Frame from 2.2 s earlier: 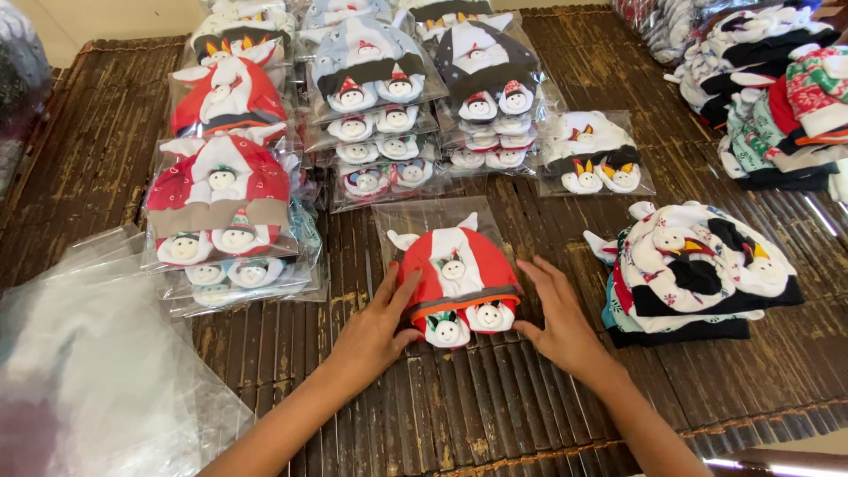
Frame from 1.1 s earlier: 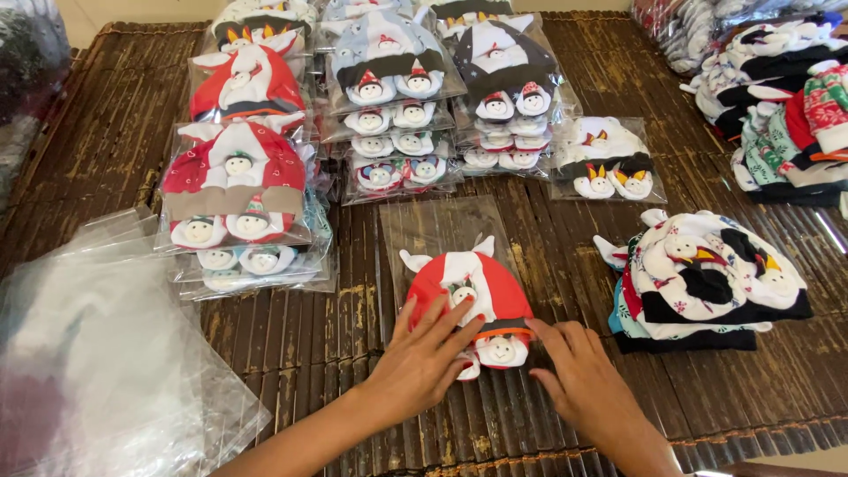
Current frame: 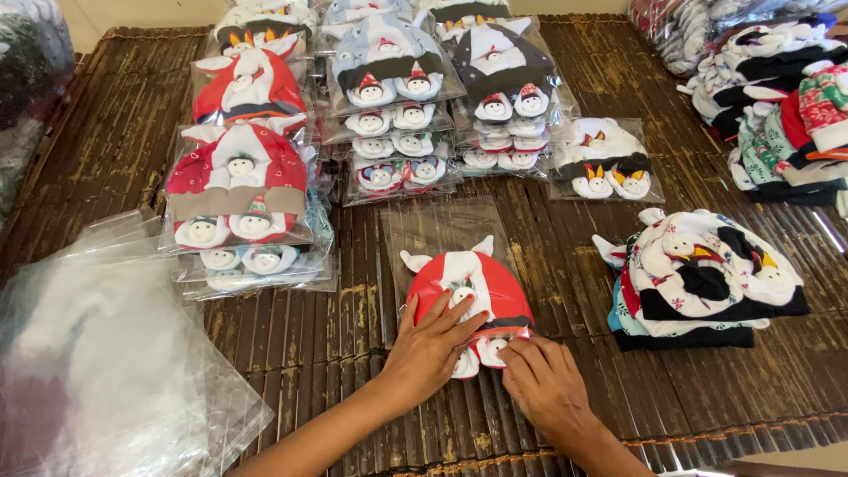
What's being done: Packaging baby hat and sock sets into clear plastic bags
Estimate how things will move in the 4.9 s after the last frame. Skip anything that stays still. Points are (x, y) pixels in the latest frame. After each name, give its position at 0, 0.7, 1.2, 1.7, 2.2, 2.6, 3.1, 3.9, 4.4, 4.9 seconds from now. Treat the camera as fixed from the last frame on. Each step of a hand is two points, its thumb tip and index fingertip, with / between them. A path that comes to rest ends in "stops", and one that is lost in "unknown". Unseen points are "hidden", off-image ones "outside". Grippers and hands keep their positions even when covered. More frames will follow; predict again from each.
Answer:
red baby hat and sock set: (466, 301) (465, 298) (464, 294) (451, 275) (451, 278) (443, 269) (446, 262) (437, 257) stops
clear plastic bag: (452, 265) (449, 264) (445, 261) (442, 260) (447, 280) (443, 282) (449, 284) stops
left hand: (460, 348)/(482, 316) (471, 347)/(486, 317) (468, 354)/(491, 328) (457, 347)/(488, 324) (470, 373)/(501, 349) (468, 372)/(503, 350) (479, 368)/(501, 336) (428, 328)/(435, 317) (390, 313)/(390, 323) (392, 320)/(393, 321)
right hand: (507, 371)/(504, 349) (486, 400)/(482, 359) (477, 368)/(475, 349) (461, 348)/(455, 320) (450, 346)/(436, 319) (436, 323)/(425, 285) (431, 332)/(444, 282) (468, 359)/(462, 308) (541, 339)/(531, 351) (517, 293)/(513, 297)

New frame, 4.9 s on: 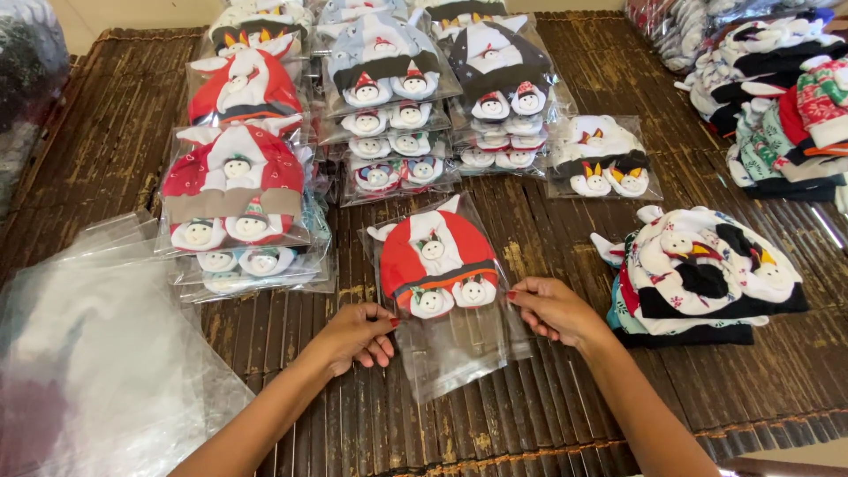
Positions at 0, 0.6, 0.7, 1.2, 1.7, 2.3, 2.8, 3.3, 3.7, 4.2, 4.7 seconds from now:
red baby hat and sock set: (437, 258) (441, 266) (441, 265) (449, 251) (453, 265) (460, 264) (501, 234) (627, 144) (602, 127) (611, 133) (615, 144)
clear plastic bag: (445, 291) (446, 296) (446, 296) (449, 258) (454, 271) (460, 268) (502, 235) (629, 144) (603, 128) (610, 135) (615, 146)
white baby hat with black brim: (717, 273) (717, 273) (717, 273) (717, 273) (717, 273) (717, 273) (717, 273) (717, 273) (717, 273) (717, 273) (706, 254)
white baby sock with black cuff: (755, 258) (755, 258) (755, 258) (755, 258) (755, 258) (755, 258) (755, 258) (755, 258) (755, 258) (755, 258) (751, 235)
left hand: (391, 322)/(392, 323) (390, 339)/(391, 337) (392, 336)/(392, 334) (386, 300)/(390, 302) (395, 323)/(395, 316) (415, 287)/(404, 277) (459, 255)/(444, 231) (589, 151)/(575, 120) (573, 152)/(588, 125) (578, 194)/(578, 166) (487, 285)/(499, 265)
right hand: (517, 294)/(513, 298) (517, 309)/(516, 317) (514, 309)/(513, 317) (528, 278)/(523, 281) (528, 305)/(524, 311) (521, 291)/(522, 296) (543, 309)/(542, 295) (531, 325)/(538, 294) (523, 334)/(516, 316) (538, 323)/(529, 312) (685, 305)/(682, 248)

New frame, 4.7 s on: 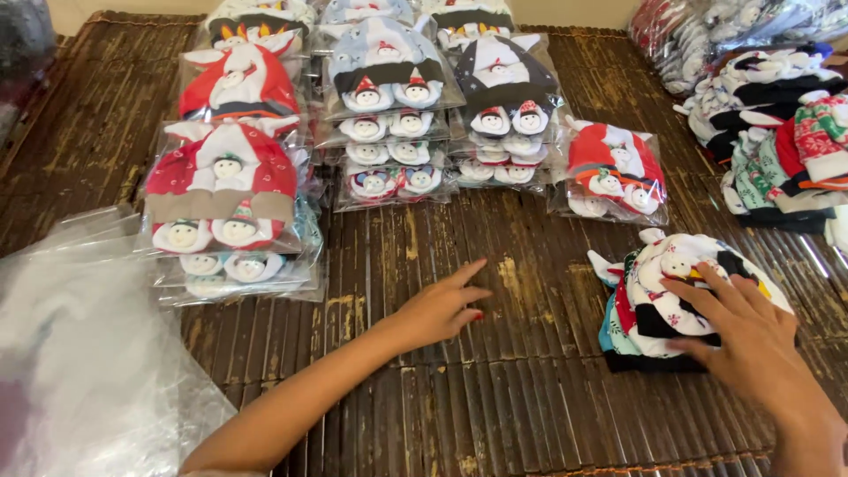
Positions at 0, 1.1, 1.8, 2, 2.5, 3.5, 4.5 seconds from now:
white baby hat with black brim: (702, 294) (440, 353) (443, 339) (448, 319) (458, 317) (458, 319) (468, 320)
white baby sock with black cuff: (684, 285) (398, 394) (407, 391) (413, 357) (415, 346) (425, 344) (425, 344)
white baby sock with black cuff: (750, 278) (461, 372) (468, 368) (471, 341) (474, 336) (481, 330) (568, 309)
left hand: (474, 314)/(489, 293) (399, 324)/(413, 305) (416, 327)/(419, 306) (417, 300)/(416, 289) (428, 271)/(420, 275) (426, 301)/(429, 269) (432, 295)/(425, 271)
right hand: (678, 346)/(678, 287) (465, 369)/(451, 340) (491, 306)/(482, 301) (492, 295)/(487, 287) (462, 276)/(467, 272) (483, 322)/(494, 309) (510, 290)/(515, 278)

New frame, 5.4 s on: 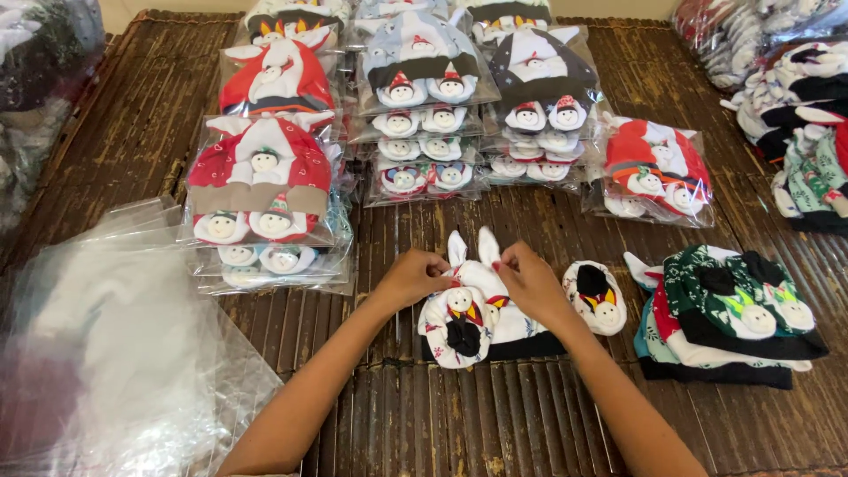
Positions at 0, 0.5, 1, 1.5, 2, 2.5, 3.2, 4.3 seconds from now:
white baby hat with black brim: (493, 309) (492, 302) (496, 301) (484, 305) (486, 309) (485, 308) (498, 304) (507, 294)
white baby sock with black cuff: (456, 326) (456, 326) (460, 318) (509, 284) (481, 301) (491, 282) (544, 286) (478, 337)
left hand: (452, 285)/(447, 274) (459, 280)/(454, 267) (459, 278)/(452, 260) (459, 277)/(452, 253) (453, 279)/(453, 252) (454, 258)/(448, 234) (473, 335)/(484, 316) (488, 313)/(494, 305)
right hand: (500, 269)/(506, 264) (507, 255)/(520, 259) (446, 362)/(465, 318) (532, 284)/(522, 277) (525, 295)/(506, 287) (521, 293)/(507, 276) (543, 281)/(547, 280) (485, 350)/(477, 325)

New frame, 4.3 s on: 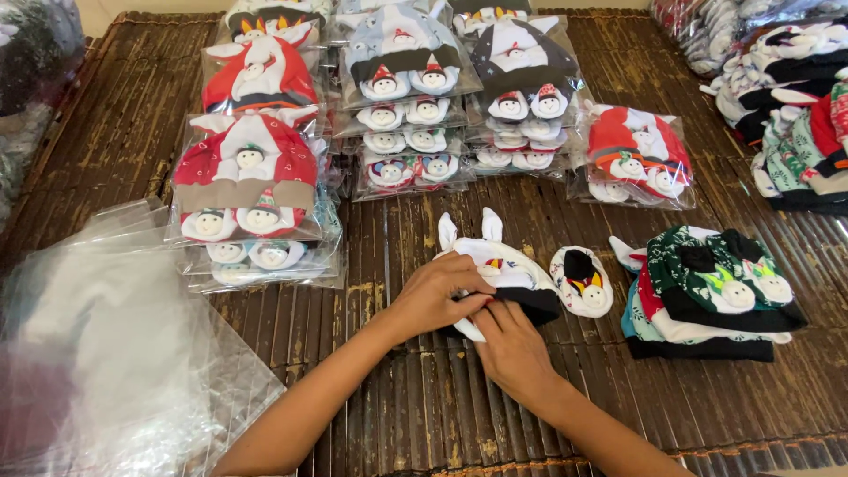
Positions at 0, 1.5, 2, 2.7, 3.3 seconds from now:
white baby sock with black cuff: (472, 325) (452, 345) (454, 349) (451, 348) (464, 349)
left hand: (480, 300)/(486, 292) (463, 286)/(476, 278) (468, 308)/(478, 277) (465, 309)/(480, 276) (465, 307)/(473, 277)
right hand: (479, 338)/(471, 313) (464, 365)/(455, 340) (471, 355)/(470, 335) (460, 368)/(451, 341) (497, 339)/(494, 319)

